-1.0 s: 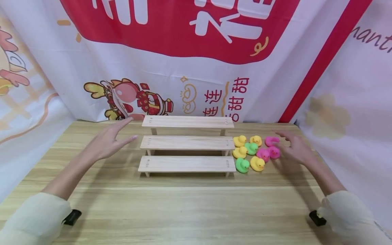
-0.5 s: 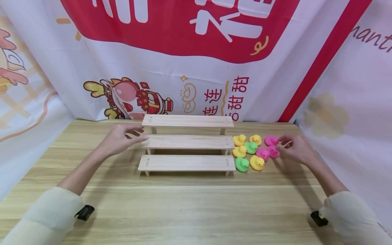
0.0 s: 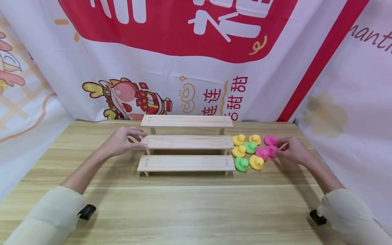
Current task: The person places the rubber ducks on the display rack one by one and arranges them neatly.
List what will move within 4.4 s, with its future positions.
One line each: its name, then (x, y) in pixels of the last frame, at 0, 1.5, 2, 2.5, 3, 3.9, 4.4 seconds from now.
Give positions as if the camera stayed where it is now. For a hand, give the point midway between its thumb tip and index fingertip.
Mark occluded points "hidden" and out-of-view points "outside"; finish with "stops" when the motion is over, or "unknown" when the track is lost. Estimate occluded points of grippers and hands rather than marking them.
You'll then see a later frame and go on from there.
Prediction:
pink rubber duck: (272, 151) (258, 134) (254, 128) (242, 118) (229, 119) (206, 118) (192, 119)
right hand: (270, 150) (255, 133) (250, 127) (241, 116) (228, 116) (203, 115) (190, 116)

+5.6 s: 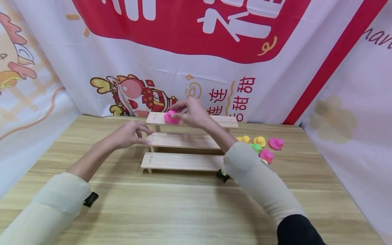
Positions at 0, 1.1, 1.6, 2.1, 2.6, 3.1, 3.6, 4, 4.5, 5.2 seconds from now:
right hand: (169, 114) (161, 113) (161, 112) (170, 108) (187, 112) (208, 115) (232, 119) (247, 129) (259, 143) (262, 155)

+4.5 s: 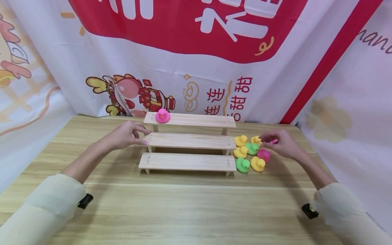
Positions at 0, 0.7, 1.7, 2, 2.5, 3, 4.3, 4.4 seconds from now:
pink rubber duck: (264, 156) (263, 156) (267, 149) (265, 144) (259, 135) (256, 127) (227, 120) (225, 120)
right hand: (256, 143) (260, 154) (263, 145) (261, 141) (256, 134) (252, 128) (225, 118) (222, 118)

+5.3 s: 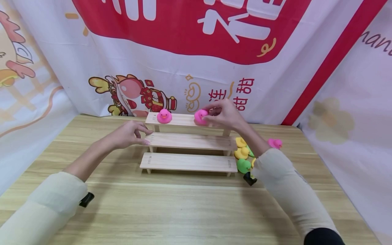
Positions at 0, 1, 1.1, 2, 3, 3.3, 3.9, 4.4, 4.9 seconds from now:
pink rubber duck: (202, 118) (194, 118) stops
right hand: (200, 115) (192, 116) (191, 115) (202, 113) (242, 124) (252, 129) (269, 135) (273, 137) (273, 141)

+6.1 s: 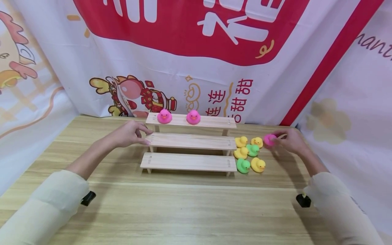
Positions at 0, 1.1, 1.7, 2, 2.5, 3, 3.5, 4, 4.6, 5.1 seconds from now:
pink rubber duck: (270, 140) (264, 134) (257, 125) (253, 121) (243, 116) (227, 117) (218, 119) stops
right hand: (268, 137) (261, 130) (253, 122) (250, 118) (241, 113) (225, 114) (215, 115) stops

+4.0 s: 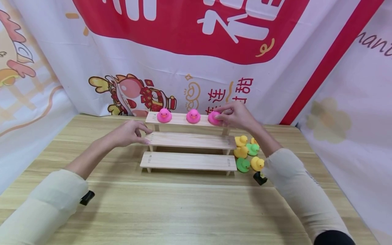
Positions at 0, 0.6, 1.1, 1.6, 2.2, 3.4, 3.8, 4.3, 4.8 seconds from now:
right hand: (212, 115) (211, 115) (213, 114) (227, 117) (241, 130) (251, 147) stops

